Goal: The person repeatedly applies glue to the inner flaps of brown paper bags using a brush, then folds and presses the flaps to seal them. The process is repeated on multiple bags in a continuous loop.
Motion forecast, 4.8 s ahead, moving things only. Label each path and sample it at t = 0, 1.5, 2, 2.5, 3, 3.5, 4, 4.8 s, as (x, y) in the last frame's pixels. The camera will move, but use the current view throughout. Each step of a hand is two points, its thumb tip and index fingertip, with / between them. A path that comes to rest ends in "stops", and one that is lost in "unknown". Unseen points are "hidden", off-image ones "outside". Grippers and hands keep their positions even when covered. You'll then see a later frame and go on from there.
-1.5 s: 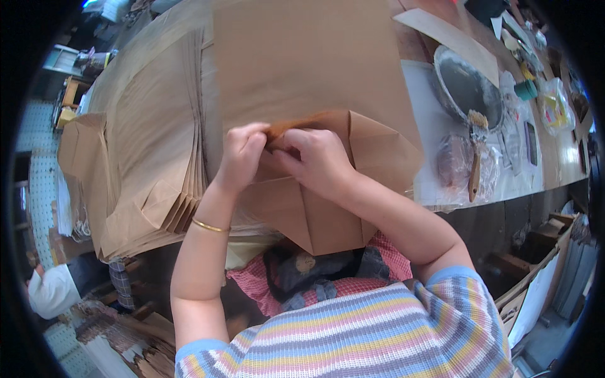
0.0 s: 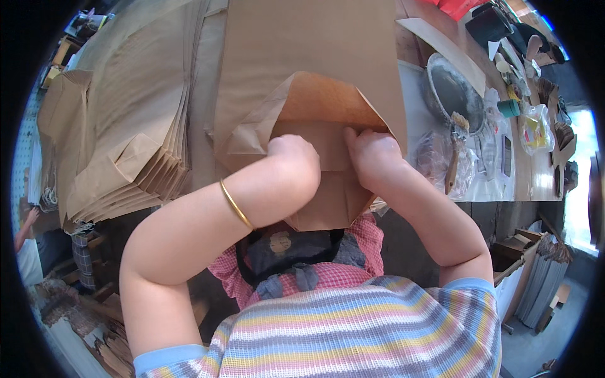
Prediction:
brown paper bag: (310, 80) (313, 65) (319, 61) (328, 58) (312, 61) (303, 66) (306, 67) (307, 72)
wooden-handled glue brush: (456, 149) (456, 149) (474, 136) (477, 124) (415, 128) (342, 131) (417, 139) (367, 133)
left hand: (295, 182)/(292, 173) (276, 137)/(267, 131) (255, 183)/(264, 151) (255, 182)/(271, 104) (279, 177)/(278, 88) (284, 177)/(281, 88) (274, 168)/(272, 120) (270, 128)/(266, 125)
right hand: (367, 168)/(357, 140) (359, 136)/(366, 133) (470, 151)/(471, 143) (475, 125)/(472, 122) (439, 117)/(425, 116) (334, 120)/(334, 125) (403, 136)/(400, 134) (362, 126)/(360, 131)

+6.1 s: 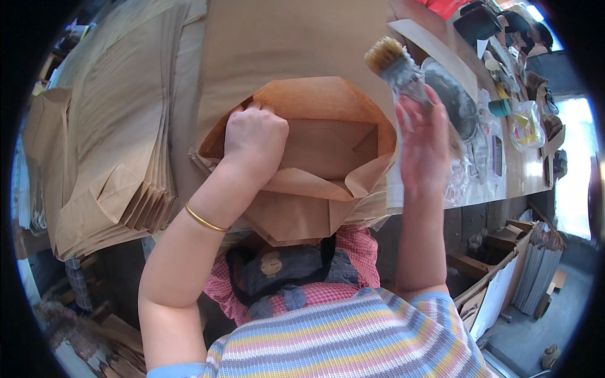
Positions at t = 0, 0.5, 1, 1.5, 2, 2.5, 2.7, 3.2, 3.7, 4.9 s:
brown paper bag: (298, 76) (301, 82) (297, 81) (293, 89) (295, 86) (298, 88) (297, 90) (289, 88) (296, 96) (291, 69)
wooden-handled glue brush: (411, 87) (361, 114) (344, 113) (337, 113) (325, 141) (354, 231) (336, 253) (299, 243) (345, 243) (288, 81)
left hand: (266, 132)/(267, 132) (273, 204)/(259, 198) (283, 222)/(290, 207) (282, 161)/(264, 122) (266, 162)/(265, 126) (271, 158)/(267, 122) (272, 156)/(267, 121) (265, 144)/(266, 125) (261, 142)/(263, 124) (261, 151)/(253, 138)
right hand: (431, 107)/(415, 91) (380, 113)/(359, 97) (369, 109)/(347, 100) (367, 108)/(342, 101) (348, 134)/(326, 130) (357, 239)/(350, 225) (337, 259)/(332, 249) (308, 250)/(296, 236) (347, 252)/(345, 240) (288, 76)/(294, 79)

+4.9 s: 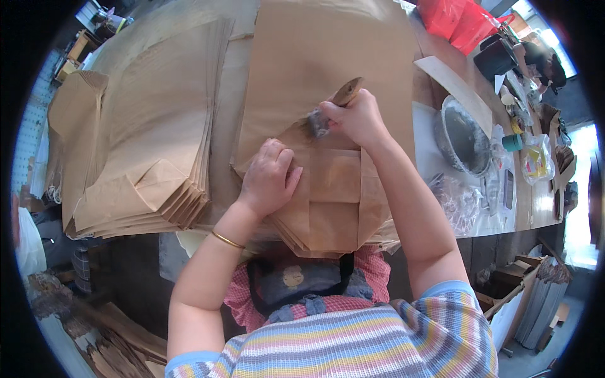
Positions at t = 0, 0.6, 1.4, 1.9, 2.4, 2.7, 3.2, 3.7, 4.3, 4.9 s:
brown paper bag: (329, 99) (324, 102) (327, 118) (329, 121) (330, 117) (326, 122) (327, 108) (328, 110) (311, 71) (152, 132)
wooden-handled glue brush: (329, 111) (463, 192) stops
left hand: (295, 170)/(290, 158) (278, 155)/(280, 135) (276, 198)/(297, 180) (274, 220)/(287, 214) (285, 184)/(277, 183) (301, 169)/(279, 169) (322, 209)/(321, 163) (330, 214)/(317, 164) (301, 161)/(295, 141) (121, 217)/(125, 191)
right hand: (327, 106)/(331, 109) (437, 203)/(435, 186) (387, 203)/(372, 181) (373, 234)/(372, 216) (372, 190)/(377, 190) (363, 178)/(377, 185) (331, 207)/(342, 163) (339, 213)/(354, 167) (378, 194)/(379, 169) (358, 197)/(354, 180)

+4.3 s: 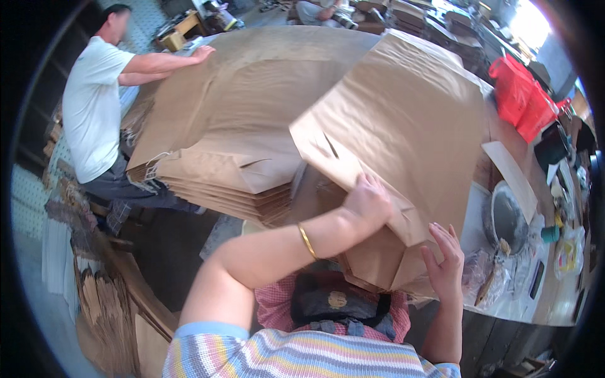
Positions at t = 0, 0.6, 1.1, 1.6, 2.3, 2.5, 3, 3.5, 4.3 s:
brown paper bag: (397, 132) (255, 135) (267, 123) stops
brown paper bag: (378, 250) (378, 250) (409, 167) (406, 177) (407, 177) (409, 179) (417, 184) (404, 179) (404, 176)
left hand: (372, 204)/(372, 186) (205, 187)/(218, 170) (351, 191)/(349, 180) (337, 195)/(339, 192) (345, 238)/(349, 192) (362, 214)/(363, 180) (366, 200)/(374, 192) (384, 186)/(386, 179) (368, 244)/(369, 238)
right hand: (424, 247)/(430, 226) (407, 247)/(408, 232) (432, 231)/(441, 218) (438, 237)/(438, 230) (403, 260)/(430, 223) (430, 231)/(432, 216) (394, 227)/(396, 216) (401, 208)/(405, 209) (403, 259)/(403, 235)

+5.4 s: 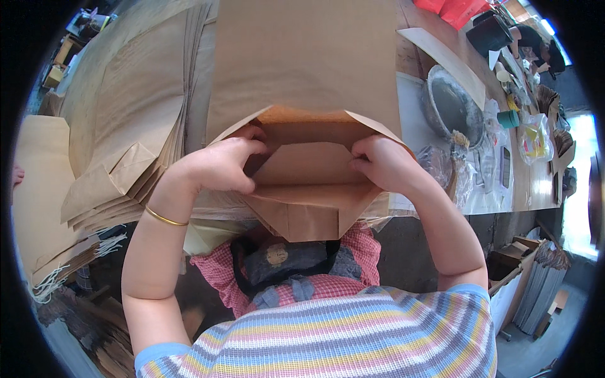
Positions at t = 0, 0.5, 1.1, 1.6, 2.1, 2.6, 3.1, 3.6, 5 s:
brown paper bag: (304, 90) (306, 79) (323, 67) (318, 72) (302, 81) (299, 84) (301, 85) (302, 89) (306, 83)
wooden-handled glue brush: (455, 168) (455, 168) (473, 131) (491, 133) (308, 129) (374, 165) (320, 155) (355, 152) (359, 103)
left hand: (256, 175)/(263, 154) (258, 161)/(253, 150) (250, 205)/(259, 144) (265, 200)/(268, 118) (277, 197)/(273, 112) (278, 195)/(276, 129) (262, 191)/(256, 166) (267, 147)/(260, 145) (279, 148)/(278, 146)
right hand: (355, 169)/(358, 165) (417, 187)/(414, 177) (472, 126)/(472, 127) (500, 130)/(493, 127) (291, 131)/(291, 137) (371, 157)/(374, 160) (325, 162)/(317, 150) (340, 146)/(338, 151) (381, 109)/(364, 98)

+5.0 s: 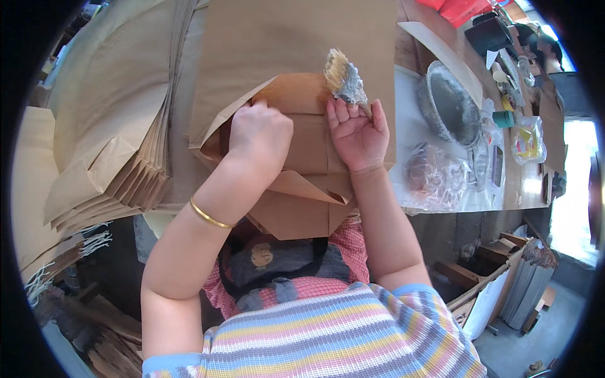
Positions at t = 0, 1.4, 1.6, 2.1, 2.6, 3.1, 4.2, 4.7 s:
brown paper bag: (298, 71) (297, 78) (297, 77) (295, 83) (288, 80) (296, 86) (289, 69) (298, 67)
wooden-handled glue brush: (354, 94) (317, 132) (345, 220) (334, 246) (293, 229) (340, 240) (284, 82) (450, 144)
left hand: (267, 140)/(266, 138) (260, 154)/(259, 114) (264, 154)/(261, 115) (265, 149)/(263, 112) (256, 133)/(261, 114) (257, 131)/(259, 113) (259, 142)/(251, 127) (250, 140)/(243, 128)
right hand: (377, 102)/(359, 89) (339, 131)/(319, 128) (343, 217)/(336, 207) (334, 256)/(330, 245) (298, 241)/(285, 228) (337, 248)/(335, 236) (275, 79)/(279, 83) (440, 163)/(444, 137)

